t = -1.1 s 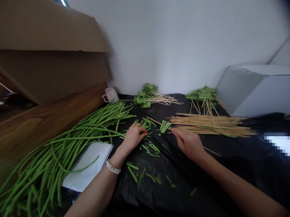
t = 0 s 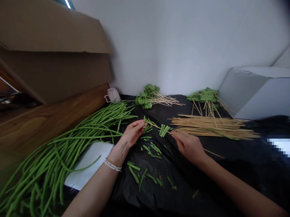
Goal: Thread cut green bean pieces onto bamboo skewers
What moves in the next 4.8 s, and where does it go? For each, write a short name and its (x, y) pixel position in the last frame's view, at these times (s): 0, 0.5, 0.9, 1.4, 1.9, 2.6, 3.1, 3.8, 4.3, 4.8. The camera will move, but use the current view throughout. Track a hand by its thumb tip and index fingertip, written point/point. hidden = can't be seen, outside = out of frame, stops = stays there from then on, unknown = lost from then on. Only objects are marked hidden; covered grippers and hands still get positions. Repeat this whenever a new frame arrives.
cut green bean piece: (145, 120) (145, 121) (145, 122) (148, 127) (151, 131) (156, 124) (155, 125) (153, 127) stops
left hand: (145, 123)/(145, 121) (146, 123)/(145, 122) (146, 124)/(145, 123) (149, 126)/(148, 126) (153, 130)/(153, 130) (146, 137)/(147, 136) (145, 126)/(145, 125) (145, 124)/(145, 122) stops

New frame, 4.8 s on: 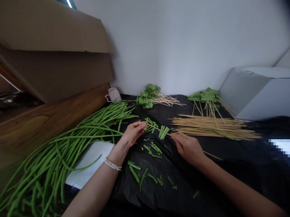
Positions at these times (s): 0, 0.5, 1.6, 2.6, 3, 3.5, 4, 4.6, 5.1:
cut green bean piece: (147, 124) (152, 129) (155, 124) (153, 126) (152, 126) (152, 127) (152, 128) (154, 125) (154, 125)
cut green bean piece: hidden hidden (142, 132) (146, 123) (146, 123) (146, 124) (147, 126) (153, 125) (153, 125)
left hand: (147, 124)/(146, 123) (153, 129)/(152, 130) (143, 135)/(143, 134) (147, 125)/(146, 124) (147, 124)/(147, 124) (147, 124)/(147, 124) (148, 126)/(147, 125) (147, 124)/(148, 125) (143, 133)/(141, 133)

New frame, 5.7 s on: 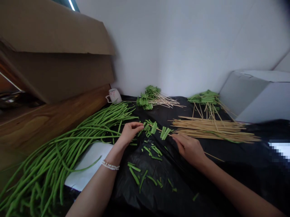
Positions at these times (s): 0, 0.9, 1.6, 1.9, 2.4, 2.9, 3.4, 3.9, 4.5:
cut green bean piece: (143, 125) (145, 124) (145, 124) (146, 124) (146, 125) (148, 128) (149, 129) (152, 127) (151, 127)
left hand: (146, 127)/(143, 125) (146, 126)/(145, 124) (145, 126)/(144, 123) (146, 127)/(144, 124) (147, 127)/(145, 125) (148, 130)/(147, 127) (149, 129)/(148, 128) (141, 133)/(139, 133) (142, 131)/(142, 130)

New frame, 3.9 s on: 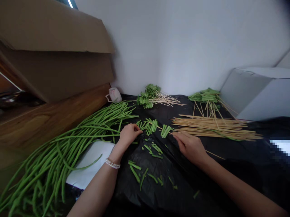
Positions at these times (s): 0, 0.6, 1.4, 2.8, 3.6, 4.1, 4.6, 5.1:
cut green bean piece: (141, 130) (142, 126) (145, 123) (148, 128) (149, 125) hidden hidden hidden
left hand: (141, 132)/(139, 132) (143, 129)/(142, 129) (145, 125)/(145, 123) (150, 130)/(148, 128) (151, 129)/(151, 126) (164, 136)/(163, 137) (161, 133)/(159, 136) (154, 127)/(153, 126)
right hand: (176, 138)/(171, 135) (175, 138)/(171, 135) (175, 139)/(169, 136) (174, 140)/(169, 138) (174, 139)/(168, 136) (172, 141)/(167, 137) (171, 141)/(165, 138) (176, 137)/(171, 132)

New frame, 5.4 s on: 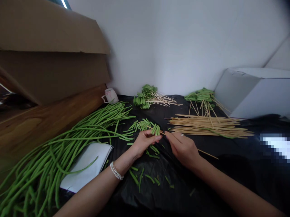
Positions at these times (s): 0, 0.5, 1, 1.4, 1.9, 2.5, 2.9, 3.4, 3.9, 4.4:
bamboo skewer with green bean pieces: (157, 130) (148, 124) (147, 125) stops
left hand: (162, 138)/(162, 135) (152, 127)/(154, 127) (151, 125)/(152, 128) (148, 125)/(149, 126) (145, 125)/(145, 125) (148, 127)/(148, 128) (146, 125)/(147, 126) (144, 122)/(145, 124) (149, 126)/(149, 127) (152, 128)/(151, 129)
right hand: (172, 139)/(165, 133) (163, 145)/(157, 140) (160, 147)/(155, 142) (161, 147)/(156, 144) (159, 148)/(155, 144) (162, 147)/(157, 143) (160, 148)/(156, 146) (160, 149)/(156, 146) (161, 147)/(156, 142) (161, 148)/(156, 143)

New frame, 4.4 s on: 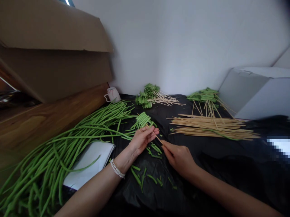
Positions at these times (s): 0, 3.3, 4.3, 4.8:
bamboo skewer with green bean pieces: (150, 127) (146, 102) stops
right hand: (164, 148)/(158, 143) (204, 117)/(198, 113) unknown

